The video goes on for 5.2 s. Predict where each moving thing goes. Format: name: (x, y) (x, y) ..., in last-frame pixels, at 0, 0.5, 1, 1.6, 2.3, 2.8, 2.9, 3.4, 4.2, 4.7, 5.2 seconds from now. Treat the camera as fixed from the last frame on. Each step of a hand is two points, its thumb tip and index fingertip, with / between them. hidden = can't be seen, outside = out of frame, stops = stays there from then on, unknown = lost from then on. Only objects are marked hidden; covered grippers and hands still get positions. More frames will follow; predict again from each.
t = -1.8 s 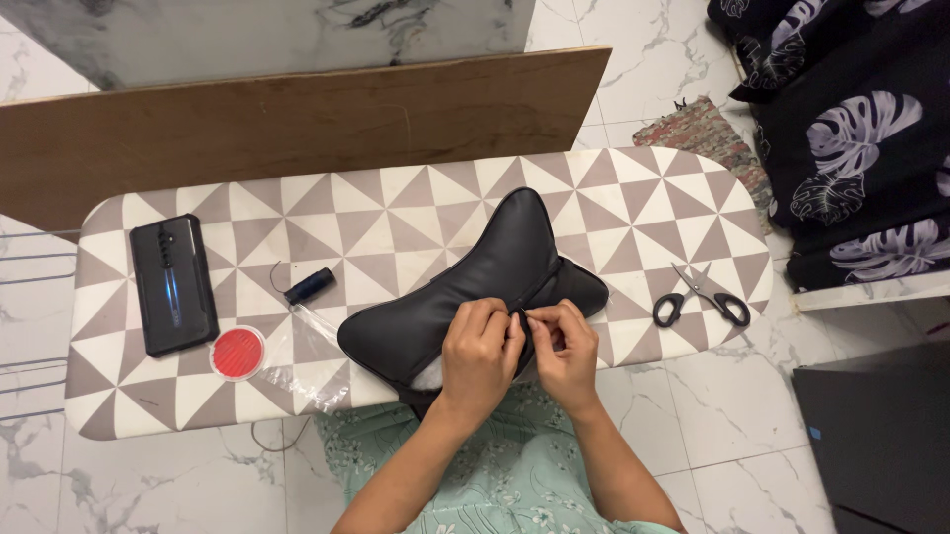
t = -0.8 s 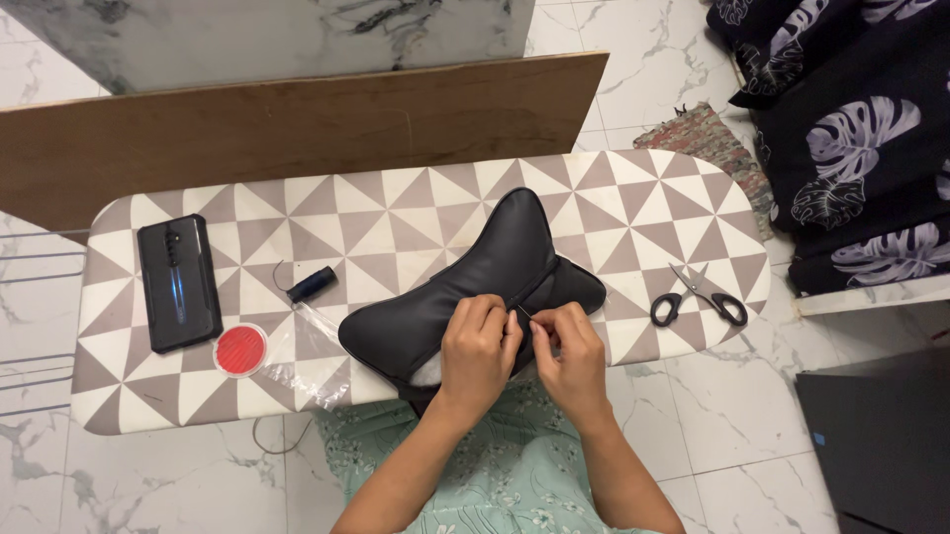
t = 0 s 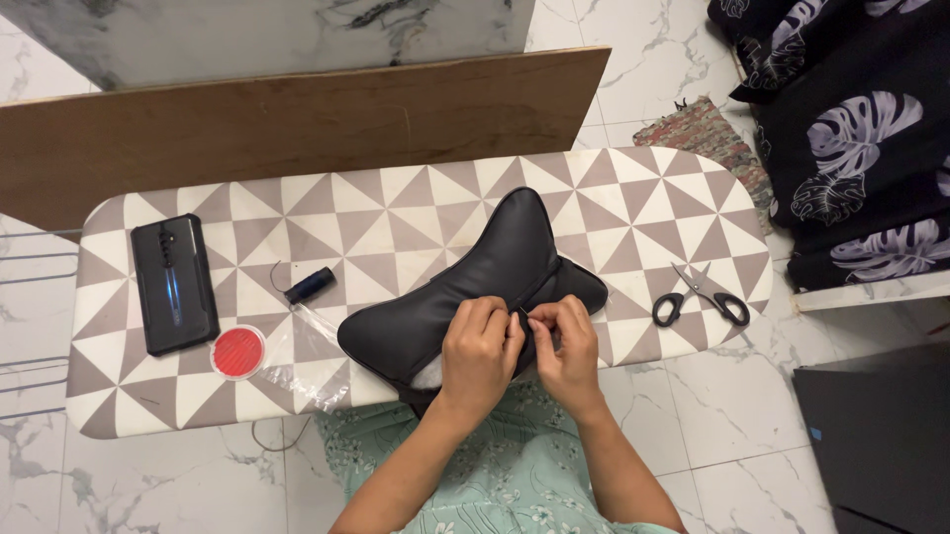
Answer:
sewing needle with thread: (524, 311) (518, 309) (521, 308) hidden hidden hidden hidden (525, 318) (568, 335) (570, 348) (570, 352)
left hand: (516, 319)/(507, 320) (514, 320)/(506, 318) (516, 320)/(506, 319) (517, 319)/(510, 320) (519, 321)/(510, 323) (519, 321)/(510, 323) (518, 321)/(510, 323) (518, 321)/(509, 322) (516, 319)/(507, 319) (522, 319)/(514, 309) (524, 302)/(526, 297)
right hand: (534, 320)/(536, 321) (528, 313)/(530, 313) (531, 320)/(538, 324) (513, 300)/(522, 293) (535, 257)/(536, 258) (552, 304)/(535, 294) (549, 306)/(534, 296) (544, 329)/(537, 319) (592, 333)/(583, 335) (588, 351)/(586, 349) (582, 358)/(585, 344)

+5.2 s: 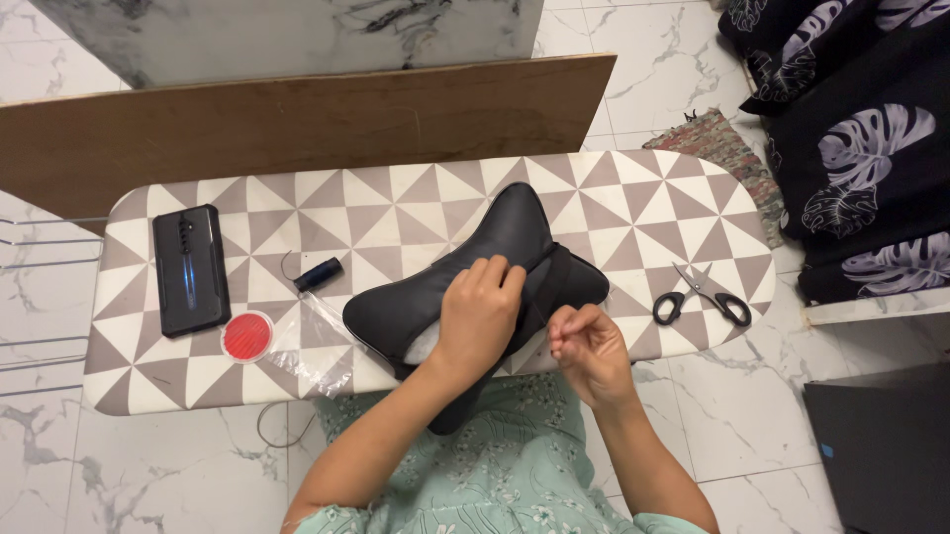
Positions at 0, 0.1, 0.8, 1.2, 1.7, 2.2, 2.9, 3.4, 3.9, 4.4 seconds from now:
sewing needle with thread: (555, 340) (559, 333) (621, 281) (589, 272) (521, 288) (518, 294) (516, 299) (514, 298) stops
left hand: (511, 290)/(513, 284) (512, 284)/(511, 281) (500, 320)/(490, 293) (501, 315)/(488, 306) (505, 306)/(497, 296) stops
right hand: (566, 345)/(570, 333) (569, 334)/(573, 328) (615, 287)/(613, 280) (598, 268)/(598, 260) (543, 304)/(530, 285) (534, 309)/(527, 295) (527, 308)/(524, 301) (523, 305)/(522, 301) stops

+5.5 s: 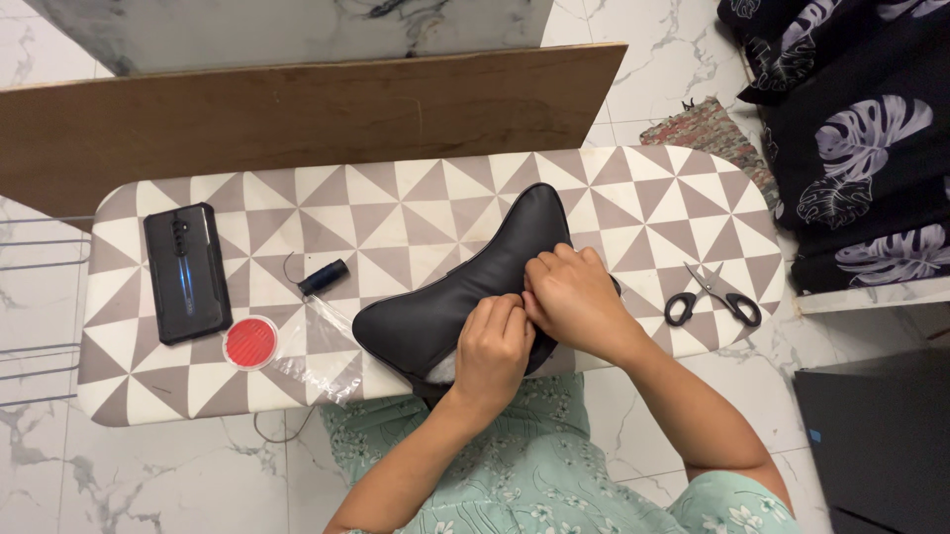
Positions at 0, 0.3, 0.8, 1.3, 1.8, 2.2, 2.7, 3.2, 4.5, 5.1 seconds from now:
sewing needle with thread: hidden hidden (524, 298) (523, 292) hidden hidden hidden hidden (579, 319) (574, 341)
right hand: (528, 293)/(539, 290) (530, 295)/(540, 289) (546, 321)/(558, 317) (536, 314)/(549, 309) (521, 292)/(531, 290) (530, 259)/(539, 260) (562, 289)/(549, 285) (558, 301)/(544, 292) (590, 318)/(589, 316) (585, 339)/(580, 343)

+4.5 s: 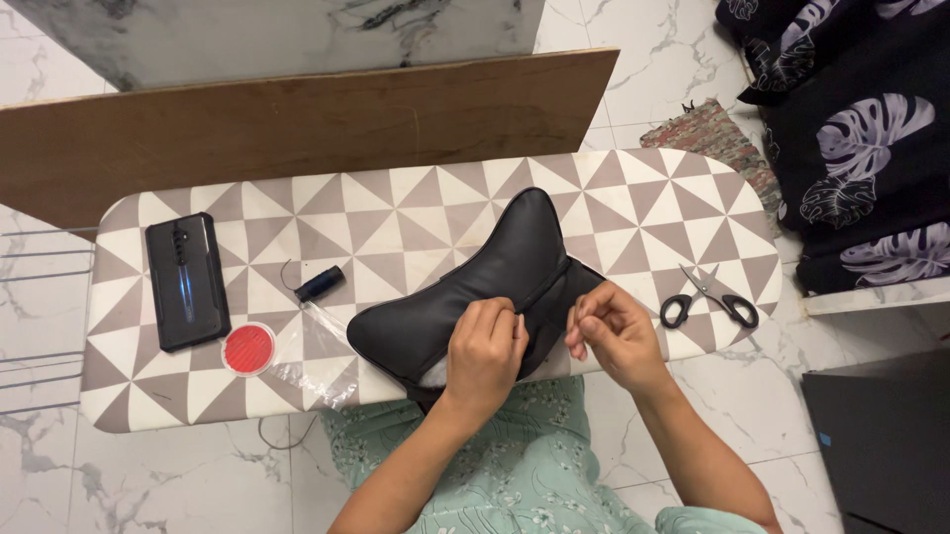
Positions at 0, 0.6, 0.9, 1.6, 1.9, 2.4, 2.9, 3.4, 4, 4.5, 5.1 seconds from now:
sewing needle with thread: (576, 323) (572, 346) (561, 348) (533, 310) (536, 312) (532, 310) (531, 312) (526, 295) (534, 280) hidden hidden
right hand: (586, 323)/(586, 321) (582, 344)/(578, 347) (570, 343)/(570, 342) (546, 321)/(541, 313) (547, 324)/(542, 315) (545, 322)/(541, 312) (542, 321)/(544, 317) (533, 297)/(535, 292) (535, 275)/(540, 279) (523, 301)/(526, 293) (551, 291)/(543, 290)

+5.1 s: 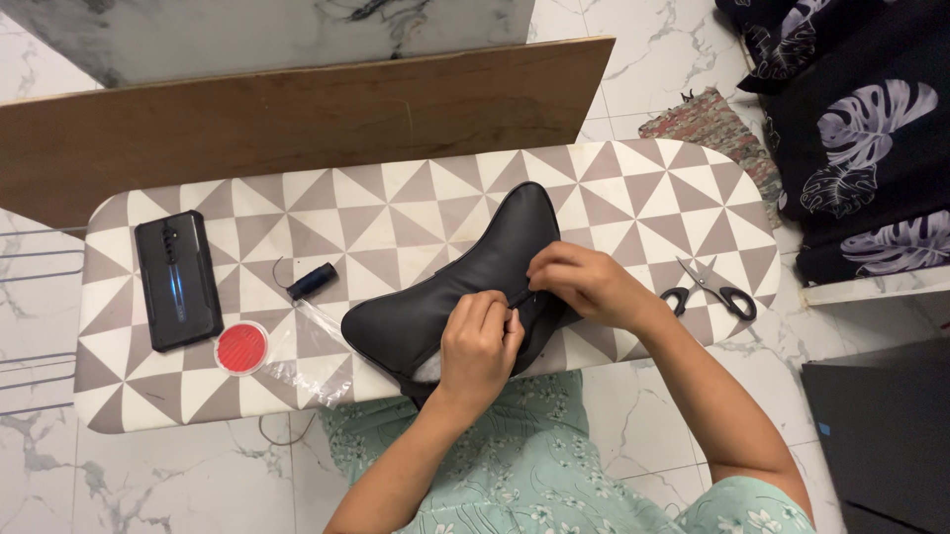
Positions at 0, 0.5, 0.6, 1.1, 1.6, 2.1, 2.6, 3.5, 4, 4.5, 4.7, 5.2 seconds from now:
sewing needle with thread: hidden hidden hidden hidden hidden hidden (531, 304) (568, 319) (569, 334) (567, 302) (528, 287) (517, 293)
left hand: (513, 315)/(507, 314) (515, 313)/(507, 313) (514, 314)/(507, 313) (514, 313)/(507, 312) (515, 313)/(508, 312) (514, 313)/(508, 312) (516, 313)/(508, 313) (515, 314)/(507, 313) (519, 314)/(511, 312) (539, 305)/(538, 302) (523, 288)/(521, 288) (498, 285)/(503, 288)
right hand: (546, 284)/(539, 284) (552, 296)/(533, 284) (551, 296)/(533, 284) (550, 298)/(536, 285) (553, 293)/(540, 282) (549, 295)/(537, 286) (542, 308)/(540, 302) (581, 316)/(578, 318) (579, 330)/(577, 335) (608, 304)/(615, 284) (667, 298)/(709, 263) (706, 310)/(727, 287)

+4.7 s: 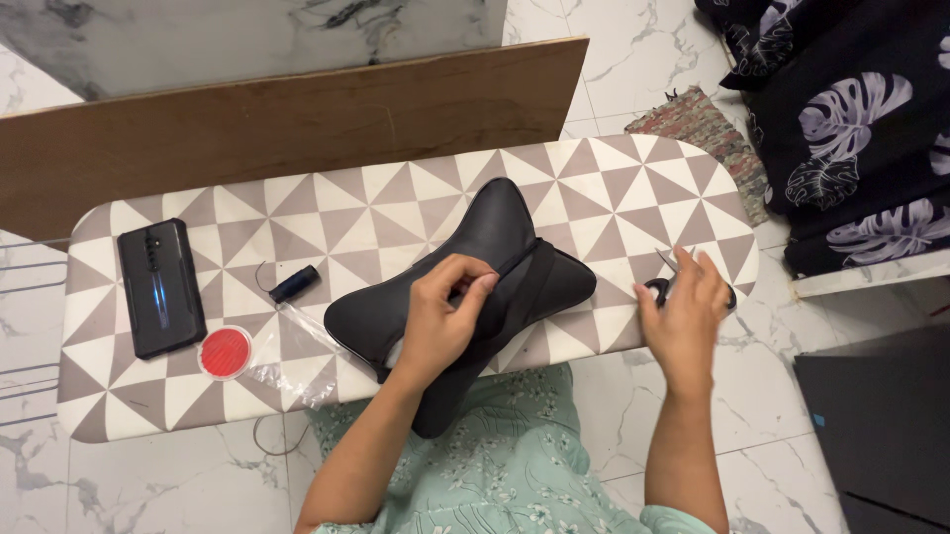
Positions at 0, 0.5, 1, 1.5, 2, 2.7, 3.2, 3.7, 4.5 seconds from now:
black-handled scissors: (683, 276) (686, 278) (525, 344) (521, 331) (516, 326) (518, 327) (516, 320) (515, 320) (628, 267)
sewing needle with thread: (496, 277) (486, 284) (484, 289) (474, 276) (474, 276) (478, 278) (481, 279) (481, 279) (483, 292)
left hand: (491, 278)/(489, 278) (467, 276)/(472, 280) (468, 279)/(475, 286) (474, 286)/(478, 293) (477, 290)/(480, 296) (479, 293)/(482, 300) (481, 293)/(484, 301) (482, 294)/(483, 302) (467, 276)/(474, 283)
right hand: (637, 288)/(675, 252) (678, 301)/(697, 278) (558, 357)/(517, 351) (549, 334)/(505, 334) (543, 337)/(503, 333) (545, 334)/(504, 333) (541, 322)/(504, 327) (539, 322)/(503, 325) (603, 282)/(620, 257)

